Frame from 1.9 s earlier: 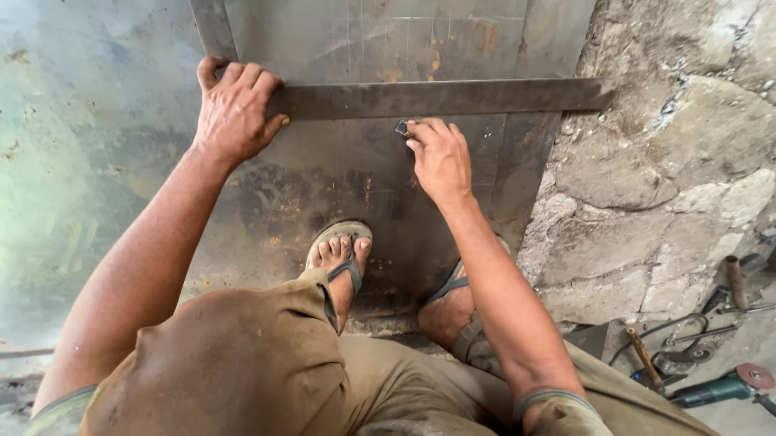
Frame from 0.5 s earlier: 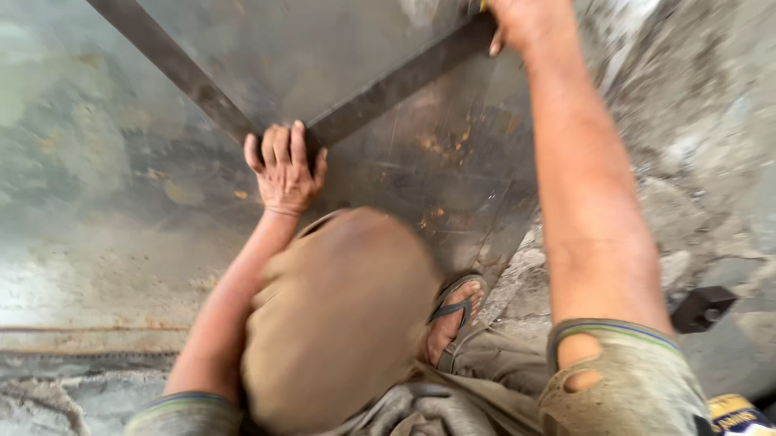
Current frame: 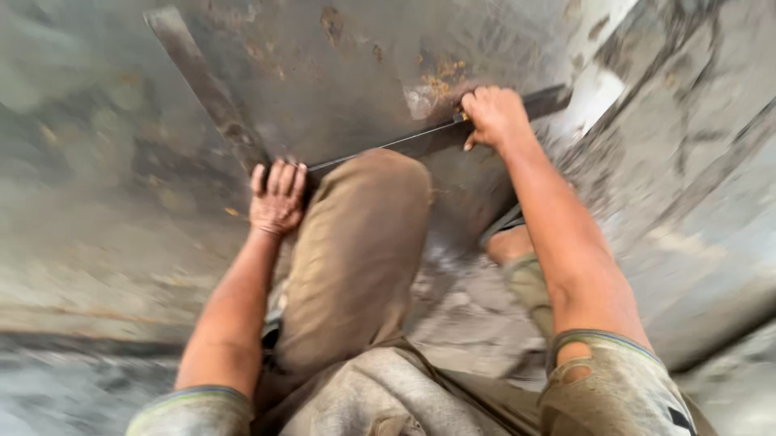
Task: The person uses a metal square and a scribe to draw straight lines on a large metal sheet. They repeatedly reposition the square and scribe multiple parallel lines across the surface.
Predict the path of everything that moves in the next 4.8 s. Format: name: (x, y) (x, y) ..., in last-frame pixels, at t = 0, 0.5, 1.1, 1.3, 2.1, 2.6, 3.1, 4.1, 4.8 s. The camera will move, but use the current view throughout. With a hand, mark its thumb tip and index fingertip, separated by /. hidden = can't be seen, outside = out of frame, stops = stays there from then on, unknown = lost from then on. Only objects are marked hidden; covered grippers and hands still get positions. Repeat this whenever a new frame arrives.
L-shaped metal square: (352, 159) (348, 164) (397, 216) (396, 219) (389, 218) (390, 217) (388, 218) (388, 215) (378, 227)
small metal scribe: (461, 111) (456, 118) (465, 135) (468, 139) (464, 133) (464, 134) (464, 136) (463, 130) (432, 132)
left hand: (313, 192)/(304, 163) (312, 192)/(294, 162) (391, 242)/(364, 244) (391, 240)/(366, 241) (387, 237)/(362, 237) (388, 236)/(362, 237) (386, 235)/(362, 235) (389, 237)/(363, 237) (422, 216)/(404, 208)
right hand: (468, 147)/(473, 109) (461, 152)/(466, 112) (473, 147)/(450, 128) (475, 146)/(454, 130) (470, 137)/(449, 119) (471, 139)/(449, 122) (471, 137)/(448, 121) (469, 134)/(450, 117) (444, 138)/(433, 131)

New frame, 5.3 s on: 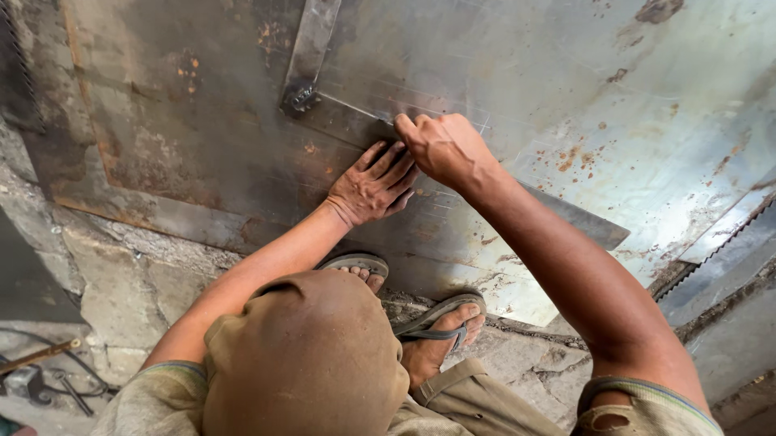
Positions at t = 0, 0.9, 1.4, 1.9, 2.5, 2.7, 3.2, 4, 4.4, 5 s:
L-shaped metal square: (370, 131) (411, 153) (393, 170) (383, 166) (383, 166) (384, 166) (381, 166) (377, 163) (383, 162) (339, 147)
small metal scribe: (390, 122) (533, 199) (531, 178) (526, 179) (532, 180) (528, 177) (521, 179) (414, 152) (536, 174) (488, 161)
left hand: (408, 194)/(419, 164) (394, 170)/(392, 129) (353, 181)/(342, 147) (351, 176)/(343, 142) (353, 176)/(345, 142) (353, 176)/(345, 141) (352, 175)/(344, 142) (353, 176)/(346, 141) (354, 175)/(344, 140) (303, 158)/(280, 117)
right hand: (415, 132)/(416, 127) (527, 214)/(549, 184) (525, 199)/(539, 170) (523, 201)/(536, 170) (523, 199)/(535, 169) (523, 200)/(536, 171) (517, 201)/(532, 167) (436, 160)/(442, 159) (534, 183)/(547, 161) (481, 186)/(493, 154)

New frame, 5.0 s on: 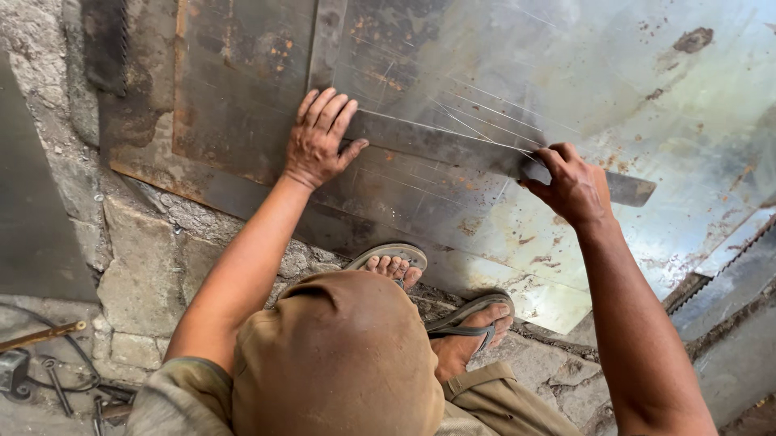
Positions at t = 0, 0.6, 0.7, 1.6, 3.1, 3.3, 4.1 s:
L-shaped metal square: (398, 134) (401, 124) (401, 123) (405, 125) (389, 120) (397, 122) (400, 138)
small metal scribe: (531, 159) (535, 149) (538, 144) (537, 146) (389, 104) (491, 124) (494, 199)
right hand: (523, 182)/(537, 152) (524, 171)/(539, 140) (527, 166)/(541, 136) (529, 168)/(541, 135) (413, 111)/(419, 109) (498, 128)/(498, 124) (485, 209)/(507, 185)

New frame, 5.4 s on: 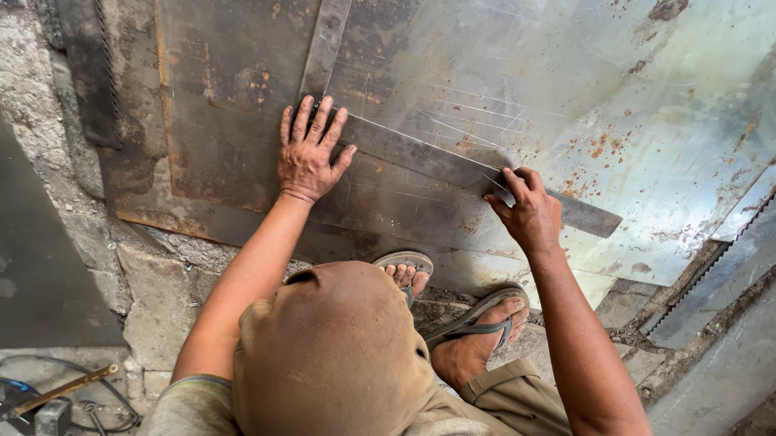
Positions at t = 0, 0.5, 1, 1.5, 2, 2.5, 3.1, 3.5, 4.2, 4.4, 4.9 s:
L-shaped metal square: (390, 145) (391, 147) (387, 145) (390, 145) (379, 139) (384, 143) (386, 144) (399, 148) (395, 143) (373, 102) outside
small metal scribe: (498, 185) (493, 185) (491, 185) (499, 159) (373, 118) (448, 151) (511, 159) (500, 189) (500, 197) (477, 178) (433, 103)
left hand: (352, 146)/(344, 108) (353, 146)/(344, 108) (353, 147)/(344, 109) (353, 146)/(344, 108) (354, 146)/(345, 107) (354, 144)/(344, 107) (353, 145)/(343, 106) (355, 148)/(343, 108) (210, 77)/(163, 34) outside outside
right hand: (486, 198)/(505, 169) (483, 196)/(501, 167) (483, 196)/(500, 168) (489, 179)/(500, 161) (390, 120)/(393, 119) (465, 155)/(443, 134) (519, 181)/(522, 156) (494, 203)/(514, 177) (483, 212)/(509, 186) (457, 192)/(491, 174) (403, 108)/(446, 106)

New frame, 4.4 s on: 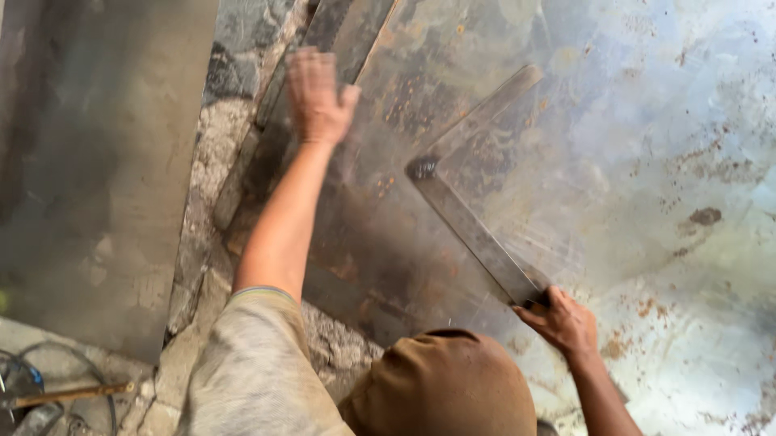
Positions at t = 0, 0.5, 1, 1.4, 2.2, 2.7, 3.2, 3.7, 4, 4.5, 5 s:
L-shaped metal square: (458, 218) (511, 137) (497, 174) (480, 182) (500, 132) (421, 226) (401, 177) (369, 168) (486, 307) (546, 240) (478, 183)
small metal scribe: (535, 303) (511, 233) hidden hidden (459, 236) (323, 332) hidden hidden hidden hidden (518, 250)
left hand: (355, 90)/(328, 57) (424, 77)/(415, 41) (421, 92)/(414, 53) (427, 89)/(420, 51) (434, 91)/(432, 51) (347, 118)/(370, 112) (301, 95)/(314, 125) (360, 120)/(387, 93) (391, 153)/(410, 122) (391, 164)/(409, 132) (390, 163)/(411, 131)
right hand: (515, 310)/(547, 304) (488, 230)/(520, 237) (487, 236)/(520, 254) (486, 242)/(517, 259) (448, 229)/(458, 245) (323, 309)/(329, 326) (311, 257)/(312, 268) (275, 260)/(287, 265) (308, 385)/(337, 398) (477, 325)/(489, 342) (511, 257)/(529, 257)

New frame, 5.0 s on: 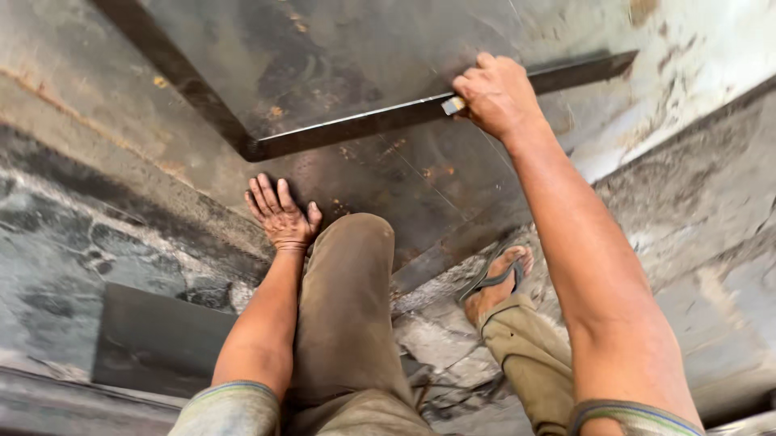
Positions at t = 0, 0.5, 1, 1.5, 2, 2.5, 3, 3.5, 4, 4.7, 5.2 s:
L-shaped metal square: (358, 125) (349, 121) (420, 160) (372, 274) (372, 189) (367, 187) (369, 188) (362, 208) stops
small metal scribe: (453, 105) (456, 106) (574, 182) (526, 217) (457, 100) (454, 110) (453, 113) (413, 173) (375, 229) (396, 243) (369, 227)
left hand: (311, 202)/(280, 180) (307, 206)/(275, 186) (281, 260)/(263, 251) (257, 320)/(263, 305) (314, 237)/(311, 230) (305, 232)/(309, 218) (307, 231)/(310, 224) (305, 242)/(308, 231) stops
right hand: (458, 116)/(467, 98) (458, 124)/(464, 89) (550, 201)/(580, 183) (511, 226)/(530, 207) (465, 129)/(472, 97) (457, 135)/(455, 103) (458, 132)/(452, 105) (420, 196)/(404, 185) (384, 234)/(375, 222) (396, 243)/(394, 236) (376, 229)/(375, 223)

